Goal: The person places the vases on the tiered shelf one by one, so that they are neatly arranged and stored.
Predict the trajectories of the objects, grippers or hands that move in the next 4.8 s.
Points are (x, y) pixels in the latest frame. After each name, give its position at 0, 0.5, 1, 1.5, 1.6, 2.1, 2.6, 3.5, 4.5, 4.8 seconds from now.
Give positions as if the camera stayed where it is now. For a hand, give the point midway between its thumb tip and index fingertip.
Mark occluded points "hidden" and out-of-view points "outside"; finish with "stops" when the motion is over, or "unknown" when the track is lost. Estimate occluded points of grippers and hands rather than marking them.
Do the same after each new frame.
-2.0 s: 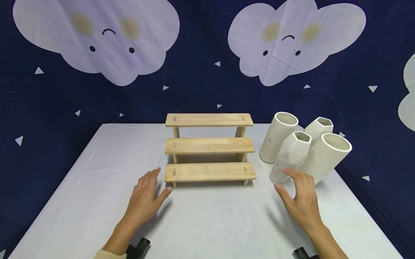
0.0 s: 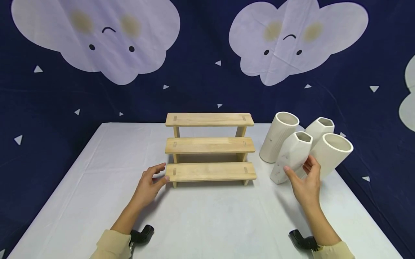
right hand: (297, 160) (297, 158) (296, 157) (294, 156) (294, 156) (293, 156) (292, 156) (290, 158) (289, 159) (286, 158)

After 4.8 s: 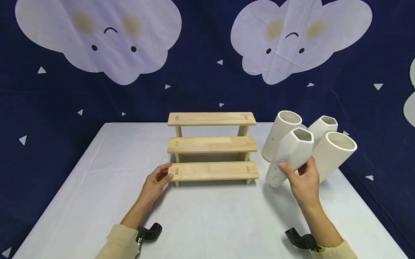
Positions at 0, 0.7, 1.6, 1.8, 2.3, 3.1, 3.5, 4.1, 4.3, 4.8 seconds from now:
white faceted vase: (290, 155) (280, 152) (268, 148) (265, 147) (257, 143) (241, 136) (236, 133) (230, 129) (228, 128) (223, 125)
right hand: (289, 157) (277, 154) (265, 150) (263, 149) (254, 145) (239, 137) (235, 134) (228, 130) (226, 128) (221, 125)

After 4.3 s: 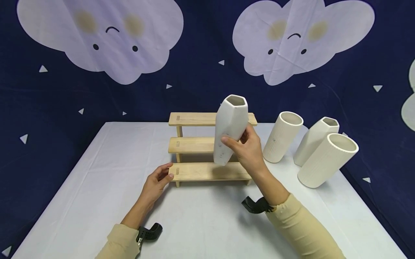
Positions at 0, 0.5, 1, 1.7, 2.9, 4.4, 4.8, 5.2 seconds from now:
white faceted vase: (230, 129) (225, 126) (220, 125) (214, 123) (204, 118) (193, 115) stops
right hand: (228, 129) (223, 126) (219, 125) (212, 122) (204, 117) (193, 114) stops

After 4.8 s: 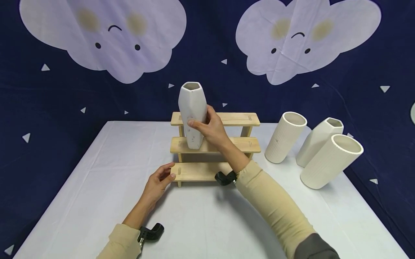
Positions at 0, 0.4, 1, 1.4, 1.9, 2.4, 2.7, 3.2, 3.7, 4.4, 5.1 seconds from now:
right hand: (194, 114) (193, 114) (194, 114) (196, 114) (205, 117) (214, 122) (219, 126) (226, 133) (234, 141) (245, 152) (265, 158)

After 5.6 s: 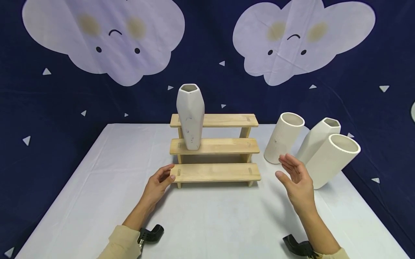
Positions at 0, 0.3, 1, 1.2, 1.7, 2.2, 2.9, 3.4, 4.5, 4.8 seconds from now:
right hand: (282, 164) (295, 167) (332, 171) (342, 172) (351, 172) (344, 167) (334, 167) (330, 166) (326, 166) (326, 166)

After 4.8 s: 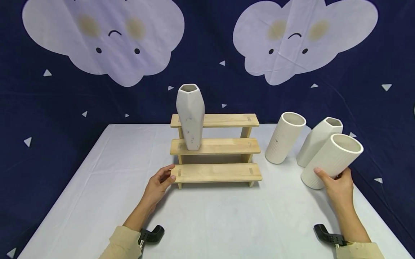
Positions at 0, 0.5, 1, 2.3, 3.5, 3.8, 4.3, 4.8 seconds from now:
white ribbed cylindrical vase: (331, 161) (332, 161) (332, 161) (321, 160) (300, 153) (294, 150) (284, 145) (274, 139)
right hand: (328, 166) (327, 167) (327, 167) (315, 165) (294, 159) (288, 156) (278, 151) (269, 145)

